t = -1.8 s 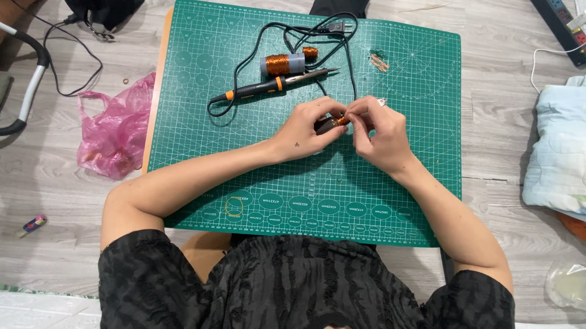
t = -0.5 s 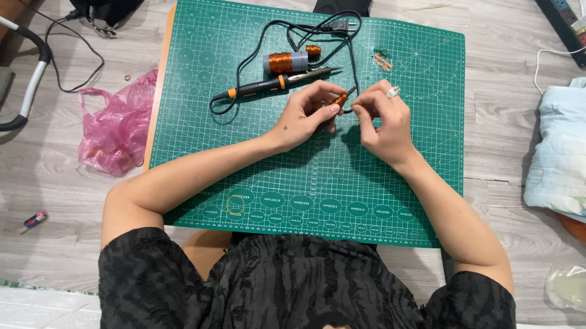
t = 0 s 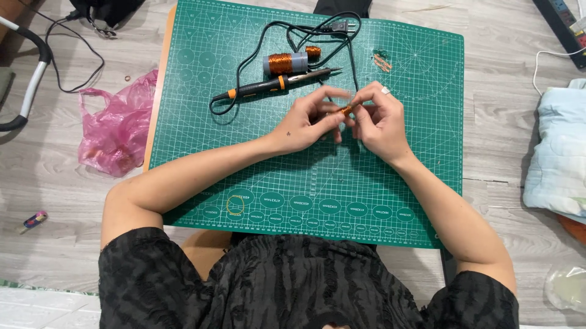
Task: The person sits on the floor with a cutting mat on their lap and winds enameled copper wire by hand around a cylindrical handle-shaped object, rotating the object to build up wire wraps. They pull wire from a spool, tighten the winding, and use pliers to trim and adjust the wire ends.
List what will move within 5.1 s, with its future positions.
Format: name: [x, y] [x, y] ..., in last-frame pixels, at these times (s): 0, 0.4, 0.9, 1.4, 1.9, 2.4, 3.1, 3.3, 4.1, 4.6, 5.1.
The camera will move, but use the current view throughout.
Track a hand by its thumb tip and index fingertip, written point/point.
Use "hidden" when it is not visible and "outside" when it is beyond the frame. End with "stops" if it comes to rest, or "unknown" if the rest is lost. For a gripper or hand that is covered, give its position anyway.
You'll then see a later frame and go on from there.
dark cylindrical motor armature: [325, 116] [320, 116] [321, 116] [321, 112] [326, 123] [329, 138] [325, 119] [319, 117] [322, 132] stops
tapered copper wire coil: [344, 111] [336, 106] [339, 107] [336, 103] [341, 117] [347, 132] [348, 118] [354, 116] [382, 91] [392, 79] [385, 79]
left hand: [340, 116]/[353, 95] [341, 120]/[341, 96] [341, 117]/[346, 94] [339, 114]/[342, 90] [341, 134]/[342, 94] [335, 137]/[340, 124] [340, 128]/[336, 112] [336, 123]/[332, 124] [333, 145]/[328, 129] stops
right hand: [356, 99]/[351, 104] [350, 102]/[346, 107] [353, 101]/[348, 104] [352, 102]/[348, 99] [349, 125]/[344, 106] [344, 142]/[341, 128] [344, 120]/[342, 112] [349, 119]/[345, 111] [375, 95]/[380, 84] [391, 87]/[396, 60] [385, 90]/[398, 54]

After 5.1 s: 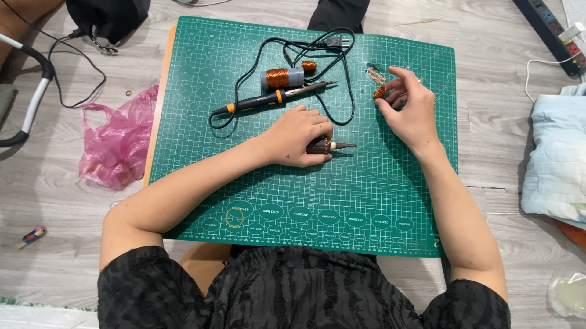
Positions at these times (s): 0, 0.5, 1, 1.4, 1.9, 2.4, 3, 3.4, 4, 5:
tapered copper wire coil: [379, 92] [379, 93] [377, 88] [374, 86] [375, 84] [400, 76] [390, 82] [389, 81] [379, 78] [383, 67]
right hand: [379, 102]/[390, 69] [377, 108]/[390, 76] [379, 106]/[389, 74] [378, 106]/[386, 76] [371, 93]/[378, 82] [397, 83]/[403, 77] [395, 91]/[406, 61] [384, 89]/[388, 76] [379, 84]/[379, 72] [359, 95]/[372, 69]

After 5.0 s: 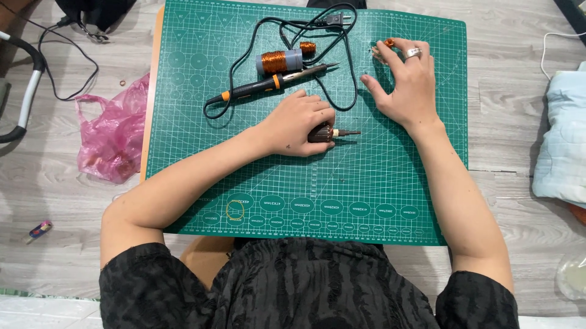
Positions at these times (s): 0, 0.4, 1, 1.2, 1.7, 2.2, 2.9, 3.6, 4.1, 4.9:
barrel-shaped copper wire coil: [308, 47] [308, 47] [308, 47] [308, 47] [308, 47] [308, 47] [308, 47] [305, 41] [305, 43] [320, 46]
left hand: [331, 144]/[326, 126] [331, 144]/[326, 126] [331, 145]/[327, 125] [336, 138]/[327, 128] [334, 122]/[330, 91] [320, 82]/[313, 50] [321, 89]/[306, 53] [317, 79]/[306, 54] [318, 79]/[305, 50] [320, 68]/[321, 64]
right hand: [363, 75]/[378, 45] [361, 78]/[374, 44] [378, 72]/[380, 50] [383, 69]/[380, 59] [347, 117]/[353, 94] [335, 147]/[334, 122] [331, 150]/[331, 126] [329, 146]/[328, 126] stops

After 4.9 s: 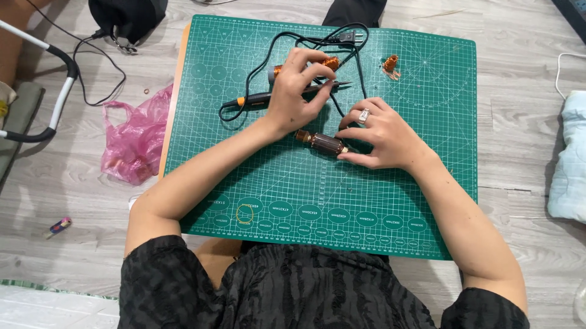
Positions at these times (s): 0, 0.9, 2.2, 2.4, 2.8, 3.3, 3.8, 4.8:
barrel-shaped copper wire coil: [331, 64] [354, 112] [362, 113] [360, 114] [365, 109] [361, 112] [361, 111] [350, 116]
left hand: [331, 84]/[332, 80] [336, 114]/[357, 123] [346, 112]/[345, 113] [345, 112]/[343, 114] [339, 111]/[350, 112] [346, 114]/[348, 109] [343, 112]/[349, 107] [343, 114]/[356, 106]
right hand: [339, 155]/[339, 136] [357, 117]/[355, 102] [364, 119]/[362, 101] [361, 121]/[360, 104] [366, 116]/[367, 99] [360, 119]/[364, 102] [360, 118]/[364, 101] [361, 121]/[358, 105]

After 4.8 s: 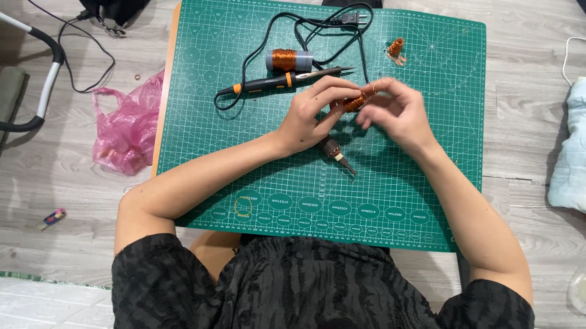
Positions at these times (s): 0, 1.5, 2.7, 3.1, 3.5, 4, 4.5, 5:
barrel-shaped copper wire coil: [353, 103] [354, 108] [352, 123] [348, 124] [315, 95] [252, 36] [197, 1] outside
left hand: [346, 100]/[361, 92] [343, 113]/[359, 98] [340, 131]/[367, 119] [339, 129]/[360, 126] [312, 96]/[327, 96] [243, 33]/[268, 36] outside/[204, 4] outside
right hand: [364, 109]/[361, 91] [437, 61]/[440, 60] [429, 60]/[431, 59] [445, 55]/[447, 53] [462, 56]/[469, 46] [445, 61]/[461, 56] [387, 99]/[395, 89] [429, 60]/[418, 61]

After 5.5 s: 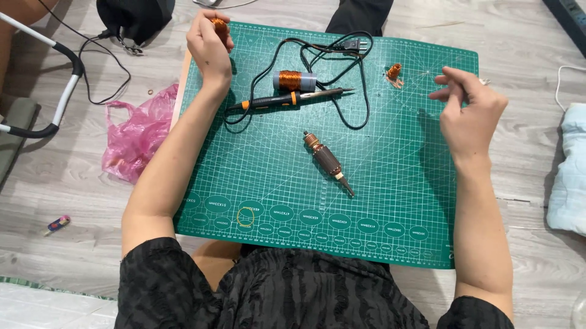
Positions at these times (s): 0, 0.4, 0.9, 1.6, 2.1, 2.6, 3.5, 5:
dark cylindrical motor armature: [327, 161] [327, 161] [327, 161] [327, 161] [327, 161] [332, 158] [338, 172] [341, 165]
barrel-shaped copper wire coil: [220, 29] [282, 54] [325, 106] [346, 105] stops
left hand: [207, 21]/[228, 22] [281, 59]/[293, 46] [323, 106]/[328, 104] [342, 101]/[341, 99] [333, 104]/[341, 102] [358, 176]/[357, 162] [356, 181]/[354, 162] [354, 169]/[352, 153]
right hand: [452, 83]/[442, 68] [453, 71]/[459, 53] [436, 78]/[442, 66] [433, 79]/[437, 69] [436, 81]/[428, 77] [405, 100]/[390, 91] [379, 117]/[371, 103] [372, 118]/[368, 106]

